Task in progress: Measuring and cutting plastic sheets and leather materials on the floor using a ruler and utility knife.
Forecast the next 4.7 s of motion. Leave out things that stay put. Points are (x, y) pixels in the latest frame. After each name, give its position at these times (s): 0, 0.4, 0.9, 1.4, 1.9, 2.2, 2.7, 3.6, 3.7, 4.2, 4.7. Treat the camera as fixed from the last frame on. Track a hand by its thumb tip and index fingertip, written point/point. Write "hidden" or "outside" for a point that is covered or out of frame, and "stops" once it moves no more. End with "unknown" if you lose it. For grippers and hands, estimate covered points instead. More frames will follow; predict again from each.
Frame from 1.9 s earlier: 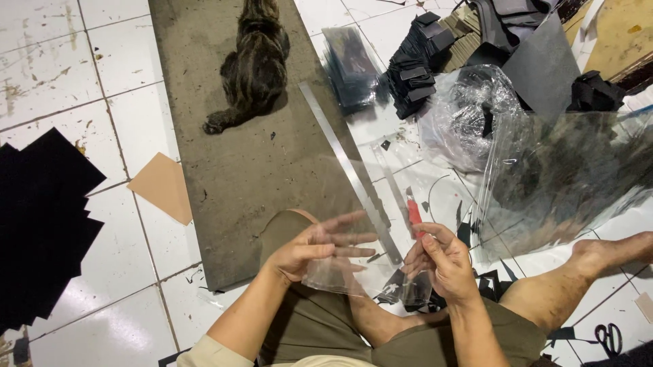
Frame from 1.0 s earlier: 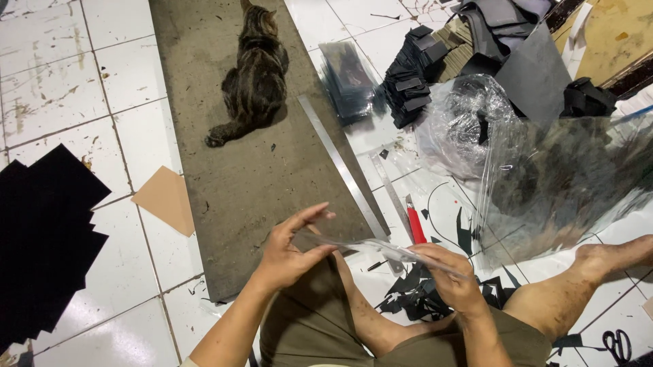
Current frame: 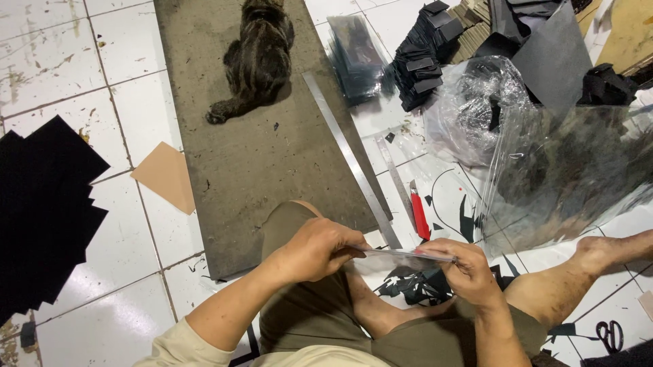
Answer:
small clear plastic sheets: (396, 259) (393, 255) (394, 251) (389, 268) (377, 284) (417, 260) (408, 245) (377, 253) (369, 241) (327, 157) (319, 176)
left hand: (347, 258)/(363, 249) (340, 236)/(334, 220) (350, 252)/(355, 234) (376, 261)/(397, 262) (386, 263)/(405, 271) (363, 300)/(368, 278) (340, 233)/(326, 150) (342, 232)/(334, 233) (325, 214)/(322, 216) (292, 113)/(289, 111) (336, 181)/(335, 151)
right hand: (446, 267)/(422, 249) (443, 269)/(429, 252) (436, 259)/(424, 246) (451, 283)/(423, 259) (444, 279)/(420, 258) (474, 263)/(468, 250) (468, 257)/(460, 246) (437, 226)/(427, 228) (430, 211)/(423, 213) (372, 162)/(376, 151) (359, 173)/(358, 162)

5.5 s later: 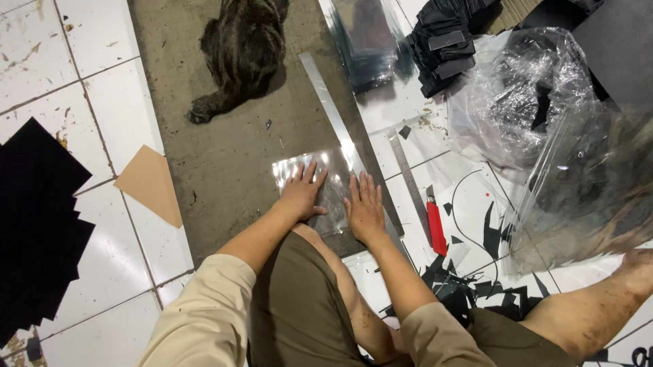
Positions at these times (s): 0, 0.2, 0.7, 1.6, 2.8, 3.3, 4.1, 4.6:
long steel ruler: (349, 150) (351, 153) (371, 147) (348, 165) (336, 156) stops
short steel ruler: (411, 185) (411, 185) (411, 185) (411, 185) (420, 177) (414, 208) stops
left hand: (324, 214)/(325, 170) (322, 216)/(325, 170) (323, 216)/(327, 170) (330, 210)/(327, 161) (343, 226)/(345, 166) (344, 225)/(341, 160) (345, 225)/(336, 158) (345, 226)/(336, 158)
right hand: (345, 199)/(353, 176) (365, 211)/(378, 189) (418, 229)/(425, 208) (362, 270)/(373, 245) (434, 199)/(432, 195) (425, 201)/(437, 202) (419, 200)/(433, 202) (419, 199)/(432, 202)

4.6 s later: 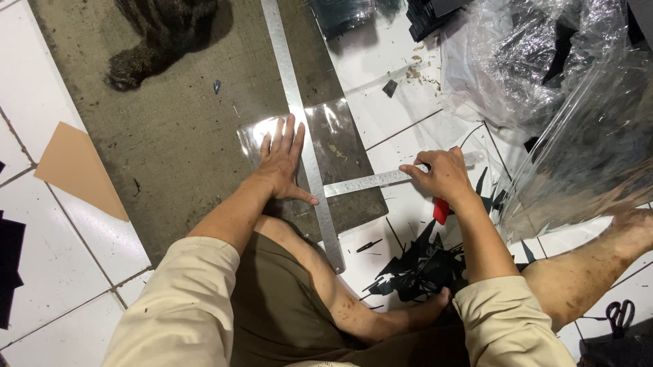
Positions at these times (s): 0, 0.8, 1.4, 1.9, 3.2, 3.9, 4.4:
short steel ruler: (400, 175) (401, 173) (394, 102) (388, 103) (388, 101) (401, 178) (400, 178)
right hand: (402, 169)/(416, 171) (402, 168)/(416, 168) (393, 98)/(409, 99) (384, 98)/(402, 101) (386, 97)/(402, 100) (403, 172)/(416, 172) (402, 175)/(415, 174)

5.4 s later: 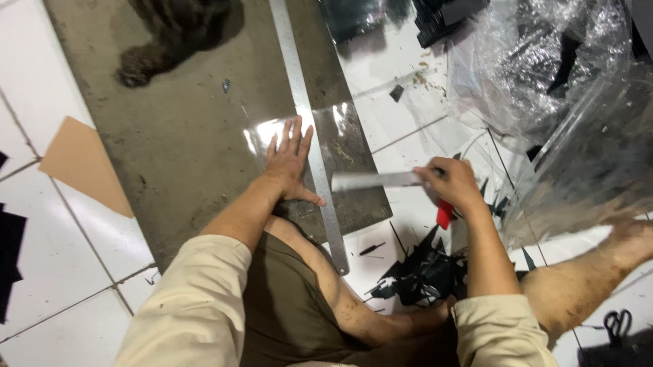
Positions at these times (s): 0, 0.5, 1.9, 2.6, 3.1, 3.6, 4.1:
short steel ruler: (403, 179) (408, 157) stops
red utility knife: (445, 211) (450, 188) (310, 146) (337, 228) (311, 129) (310, 145) (334, 218)
right hand: (417, 173)/(424, 176) (433, 189)/(453, 176) (332, 162)/(325, 136) (354, 259)/(350, 225) (332, 149)/(328, 123) (332, 167)/(326, 143) (352, 245)/(346, 211)

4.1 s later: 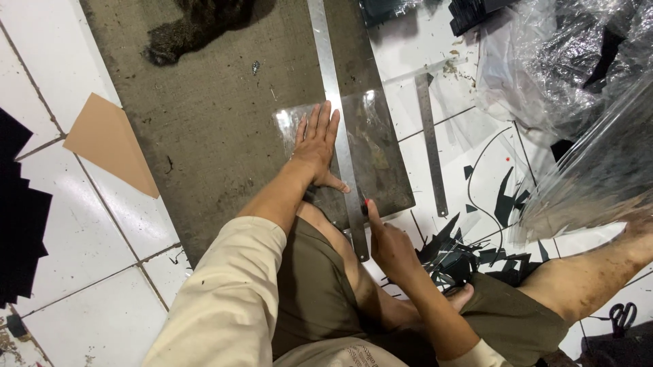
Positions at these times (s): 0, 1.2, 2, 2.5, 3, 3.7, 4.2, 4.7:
small clear plastic sheets: (339, 148) (339, 148) (339, 148) (339, 148) (339, 148) (339, 148) (339, 148) (311, 148)
cut clear plastic strip: hidden hidden hidden hidden (377, 147) outside stops
long steel ruler: (334, 104) (334, 104) (334, 104) (334, 104) (334, 104) (334, 104) (334, 104) (349, 130)
red utility knife: (367, 207) (356, 120) (361, 180) (416, 187) (413, 166) outside (472, 186) (471, 200)
left hand: (346, 192)/(335, 111) (345, 193)/(334, 113) (346, 193)/(334, 112) (346, 194)/(334, 112) (346, 196)/(333, 112) (350, 197)/(337, 113) (344, 190)/(333, 110) (289, 138)/(254, 113)
right hand: (375, 233)/(371, 199) (360, 136)/(356, 111) (369, 199)/(363, 168) (399, 198)/(406, 197) (391, 178)/(400, 174) outside (456, 194)/(479, 188) (369, 233)/(382, 207)

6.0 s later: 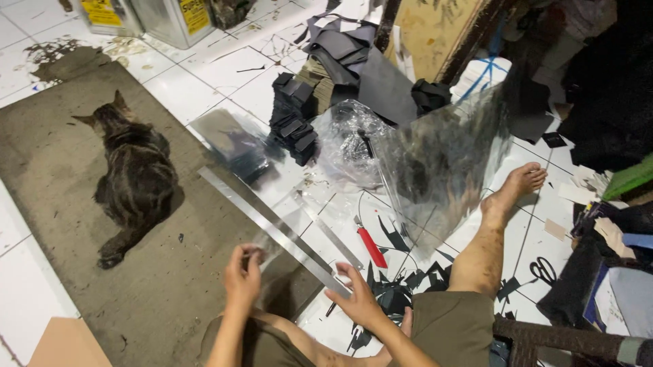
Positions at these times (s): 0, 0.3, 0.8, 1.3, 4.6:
small clear plastic sheets: (289, 260) (296, 276) (330, 210) (232, 136) hidden
large clear plastic sheet: (444, 168) (444, 168) (444, 168) (436, 170) (368, 192)
left hand: (256, 256)/(259, 247) (272, 271)/(273, 266) (262, 273)/(255, 258) (226, 303)/(188, 287) (193, 350)/(200, 330)
right hand: (327, 294)/(337, 265) (332, 285)/(327, 271) (392, 234)/(385, 221) (411, 113)/(420, 92) unknown

